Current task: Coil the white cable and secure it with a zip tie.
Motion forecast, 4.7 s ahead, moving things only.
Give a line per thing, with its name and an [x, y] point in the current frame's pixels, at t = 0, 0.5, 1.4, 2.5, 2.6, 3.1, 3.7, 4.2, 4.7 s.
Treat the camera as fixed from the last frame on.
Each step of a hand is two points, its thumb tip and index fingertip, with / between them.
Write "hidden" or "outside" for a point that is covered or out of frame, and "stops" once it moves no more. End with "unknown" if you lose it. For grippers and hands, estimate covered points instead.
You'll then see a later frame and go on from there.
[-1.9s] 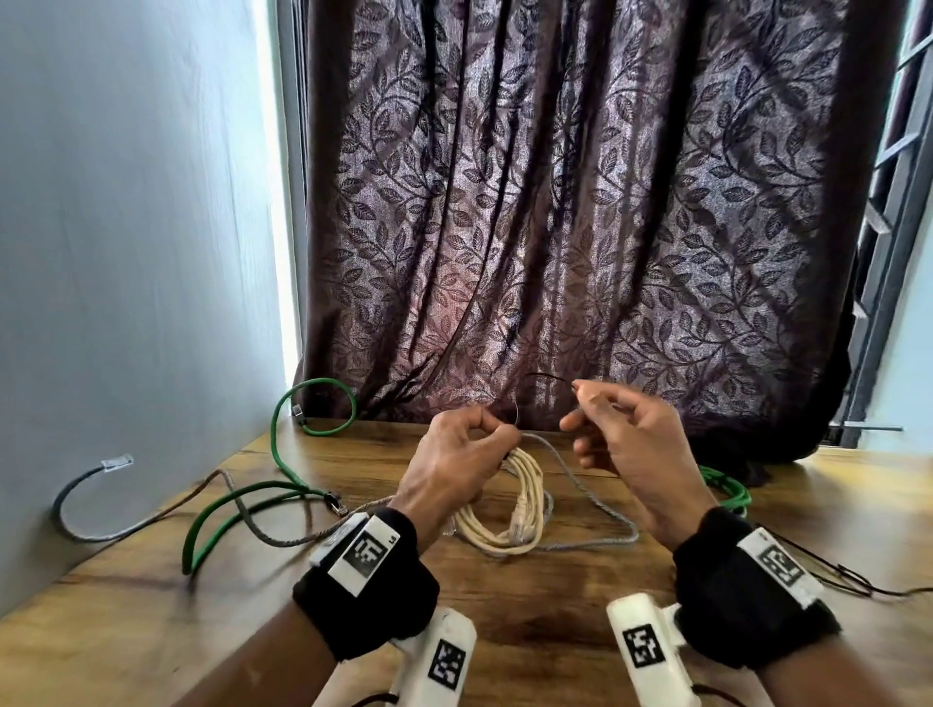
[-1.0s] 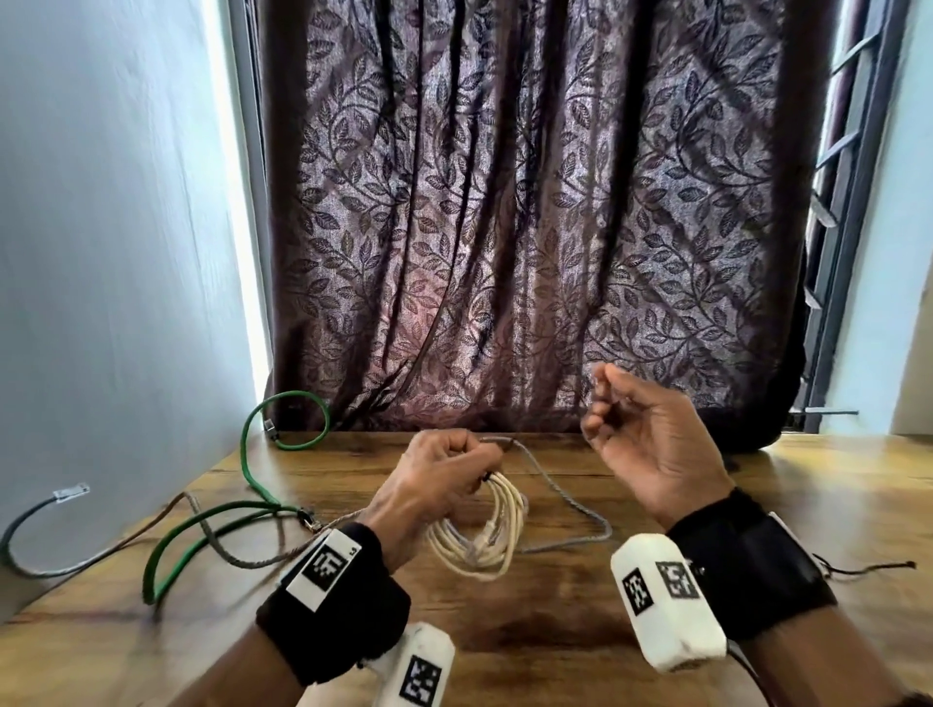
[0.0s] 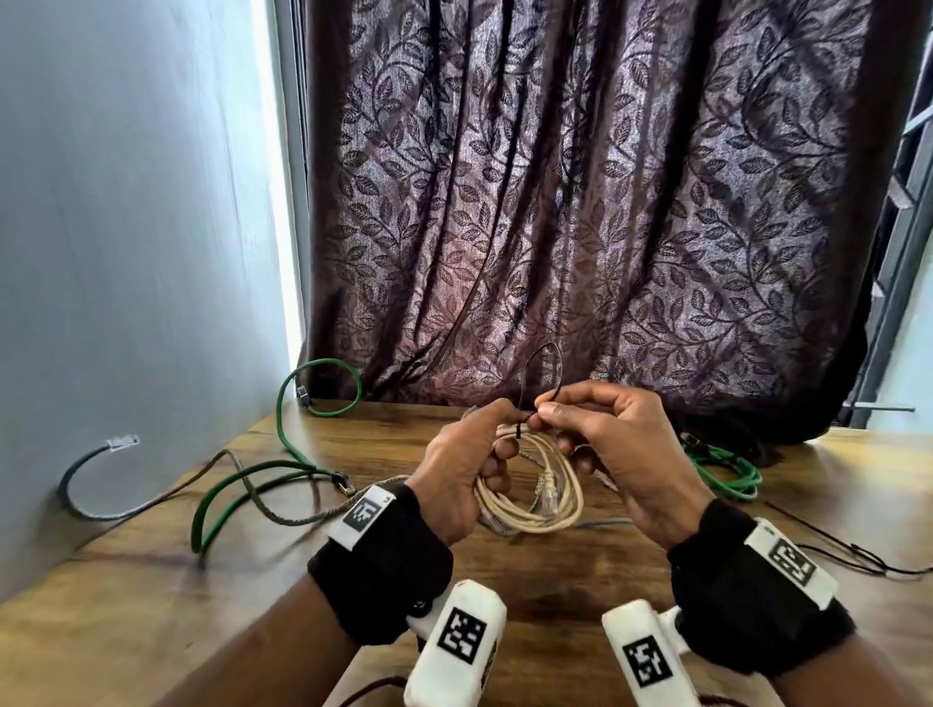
white cable: [531, 481] [534, 474] [540, 470] [544, 484] [545, 486] [538, 492] [535, 472] [516, 455] [511, 439]
black zip tie: [536, 413] [534, 416] [534, 419] [543, 425] [543, 426] [528, 432] [528, 420] [506, 429] [493, 418]
left hand: [522, 418]/[511, 428] [520, 417]/[520, 423] [521, 414]/[525, 418] [533, 425]/[526, 424] [535, 427]/[532, 428] [525, 423]/[524, 432] [526, 396]/[523, 408] [502, 391]/[502, 399] [490, 387]/[495, 399]
right hand: [547, 408]/[543, 404] [551, 402]/[556, 402] [545, 413]/[555, 417] [563, 408]/[563, 405] [560, 409]/[563, 408] [536, 432]/[543, 429] [509, 432]/[512, 448] [509, 473]/[522, 474] [525, 416]/[546, 400]

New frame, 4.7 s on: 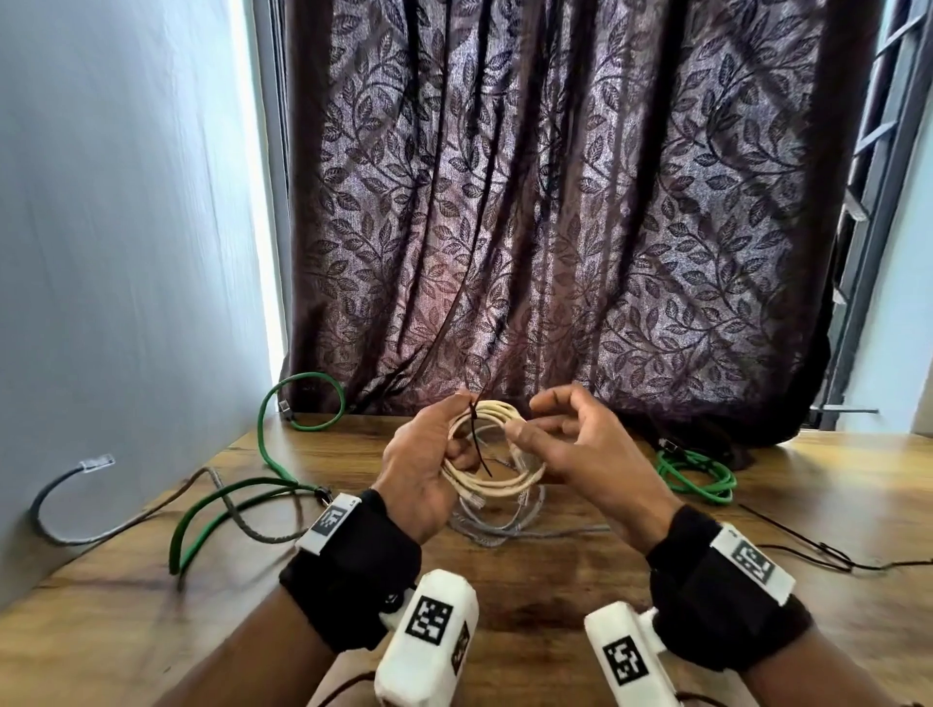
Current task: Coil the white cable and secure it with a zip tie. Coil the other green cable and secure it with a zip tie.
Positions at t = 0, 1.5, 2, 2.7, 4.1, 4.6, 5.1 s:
white cable: [493, 450] [783, 463] [773, 484] hidden [828, 534] stops
green cable: [265, 464] [265, 464] [265, 464] [265, 464] [281, 450] [299, 426] [353, 439]
grey braided cable: [292, 539] [292, 539] [292, 539] [481, 534] [436, 511] [370, 544] [370, 544]
left hand: [472, 399]/[477, 411] [519, 408]/[531, 427] [512, 402]/[525, 420] [509, 396]/[521, 425] [255, 459]/[228, 450] [292, 318]/[288, 325] [291, 432]/[281, 480]
right hand: [505, 427]/[527, 411] [815, 467]/[800, 453] [789, 494]/[785, 490] [513, 518]/[519, 514] [477, 551]/[522, 553] [255, 583]/[303, 485] [384, 407]/[361, 420]

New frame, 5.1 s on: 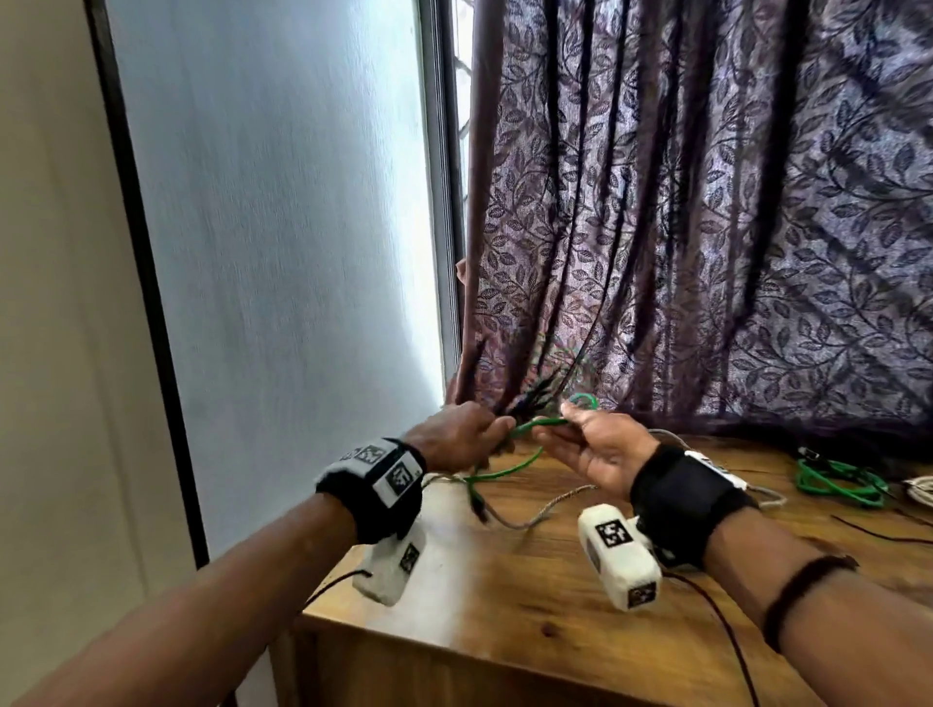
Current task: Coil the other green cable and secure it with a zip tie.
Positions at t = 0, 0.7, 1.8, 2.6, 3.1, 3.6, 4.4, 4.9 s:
green cable: [532, 433] [573, 445] [706, 444] [517, 333] [503, 371] [531, 306] [581, 321] [520, 355]
left hand: [511, 419]/[499, 452] [585, 440]/[584, 452] [615, 431]/[590, 441] [540, 337]/[556, 333] [470, 249]/[490, 255] [514, 269]/[497, 311] [610, 313]/[591, 321] [517, 310]/[513, 340]
right hand: [563, 406]/[550, 414] [610, 496]/[605, 512] [889, 471]/[908, 481] [533, 348]/[511, 369] [538, 409]/[536, 435] [535, 312]/[542, 331] [581, 362]/[575, 362] [652, 403]/[666, 426]

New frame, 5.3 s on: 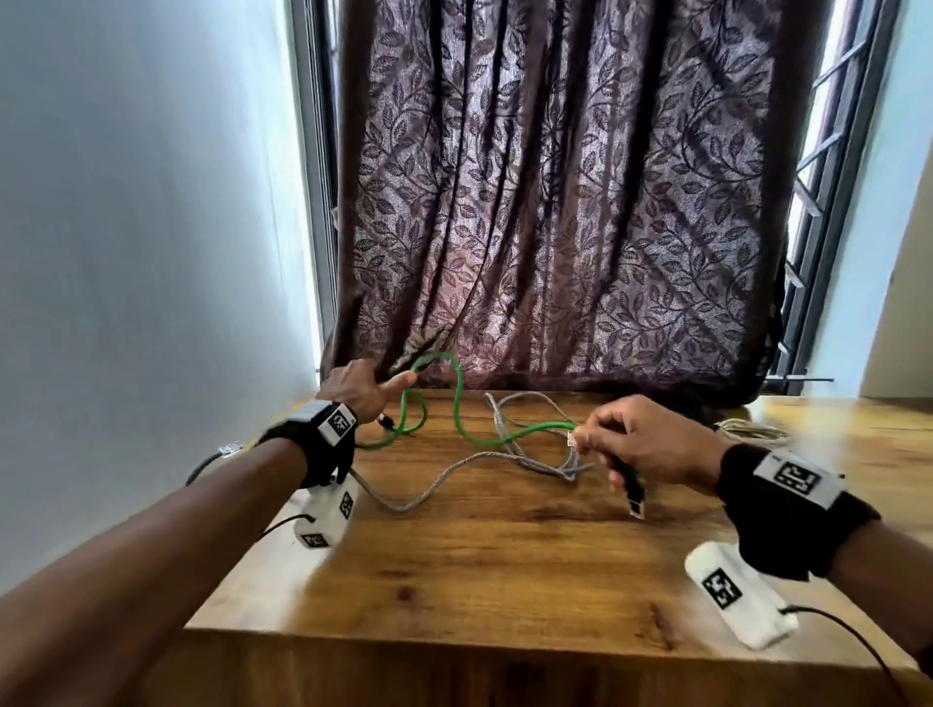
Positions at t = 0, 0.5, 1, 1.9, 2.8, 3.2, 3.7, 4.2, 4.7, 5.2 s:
green cable: [458, 401] [508, 409] [443, 430] [503, 371] [529, 358] [550, 371] [547, 378] [531, 381] [519, 365] [527, 355]
left hand: [416, 377]/[377, 386] [512, 401]/[498, 417] [529, 425]/[535, 450] [498, 301]/[464, 349] [513, 404]/[515, 393] [525, 411]/[527, 404] [529, 418]/[529, 408] [518, 376]/[520, 358] [505, 341]/[504, 336] [500, 383]/[491, 382]
right hand: [575, 434]/[586, 455] [540, 366]/[545, 414] [530, 311]/[510, 320] [492, 333]/[488, 371] [569, 327]/[569, 334] [579, 323]/[583, 328] [578, 306]/[551, 338] [541, 321]/[498, 382] [522, 336]/[517, 373] [544, 334]/[532, 350]

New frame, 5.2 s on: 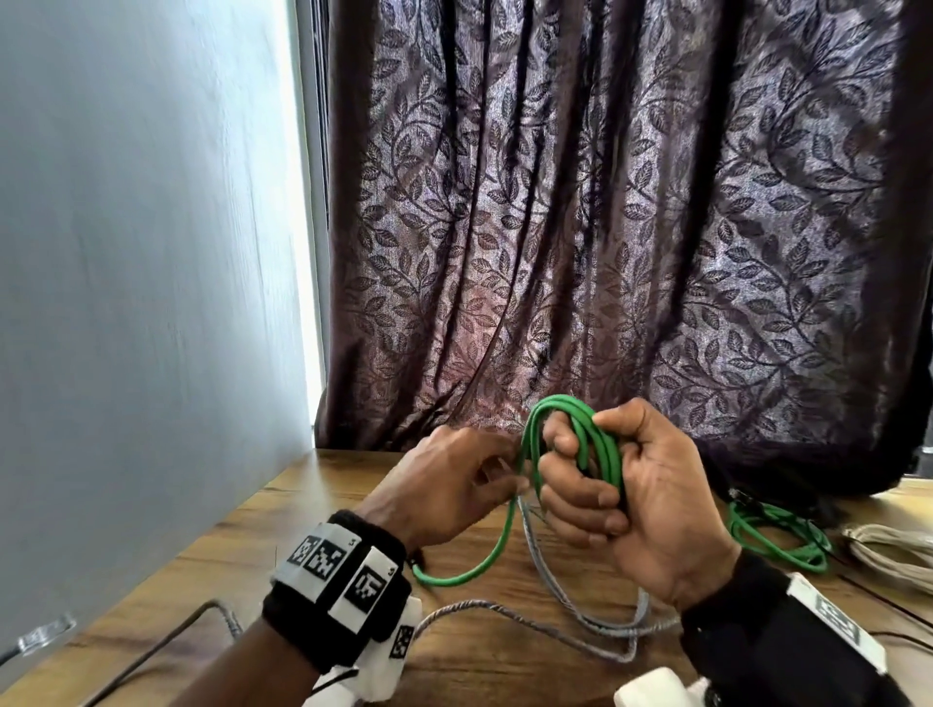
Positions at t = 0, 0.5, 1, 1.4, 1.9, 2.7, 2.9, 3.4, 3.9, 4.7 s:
green cable: [566, 445] [610, 431] [624, 414] [618, 427] [648, 437] [623, 479] [623, 491] [605, 516] [578, 530] [541, 492]
left hand: [525, 480]/[514, 474] [517, 425]/[497, 425] [518, 399]/[492, 438] [584, 482]/[575, 524] [602, 518]/[622, 496] [572, 457]/[597, 452] [566, 479]/[604, 459] [562, 451]/[585, 410] [581, 423]/[538, 477] [520, 402]/[489, 480]
right hand: [593, 419]/[574, 448] [647, 388]/[635, 406] [668, 362]/[670, 374] [660, 342]/[645, 366] [747, 335]/[681, 370] [621, 363]/[564, 470] [603, 374]/[555, 499] [587, 387]/[585, 509] [553, 479]/[563, 495] [534, 455]/[535, 465]

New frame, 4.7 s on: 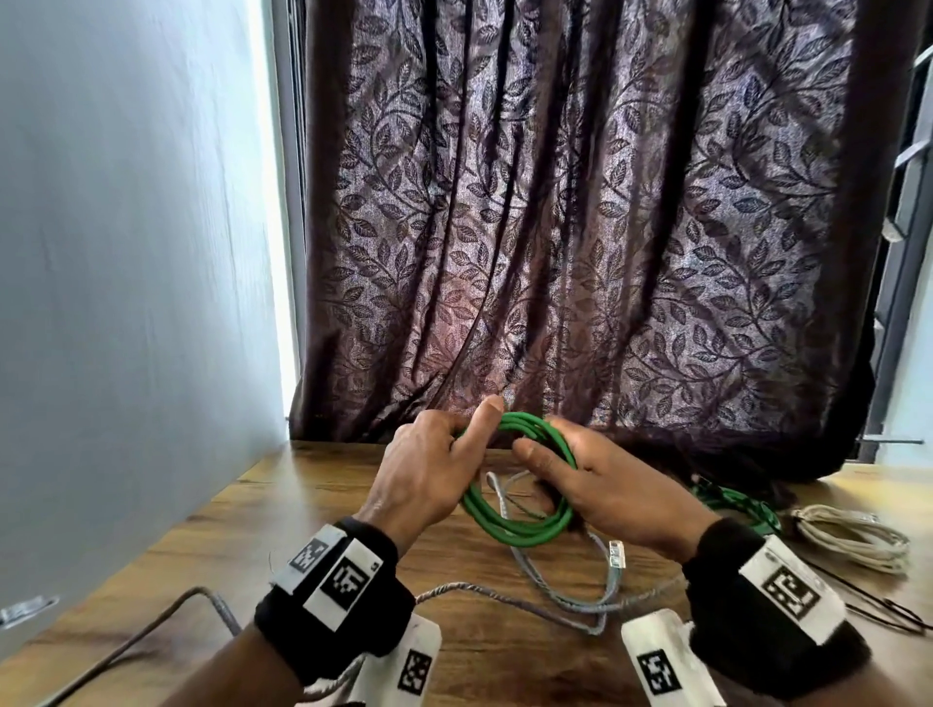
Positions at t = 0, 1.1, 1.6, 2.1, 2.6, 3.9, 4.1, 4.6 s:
green cable: [518, 478] [546, 509] [570, 519] [545, 495] [543, 494] [477, 435] [449, 413] [470, 431]
black zip tie: [892, 618] [892, 618] [892, 618] outside outside [480, 418] [435, 422] [487, 456]
left hand: [499, 392]/[467, 468] [528, 422]/[527, 477] [539, 441]/[555, 486] [510, 439]/[530, 470] [508, 436]/[528, 467] [417, 385]/[450, 415] [385, 371]/[422, 401] [431, 364]/[454, 410]
right hand: [512, 442]/[512, 452] [634, 413]/[622, 471] [875, 588]/[861, 585] [879, 570]/[867, 593] [877, 541]/[886, 548] [542, 423]/[524, 412] [519, 443]/[522, 449] [535, 451]/[550, 460]

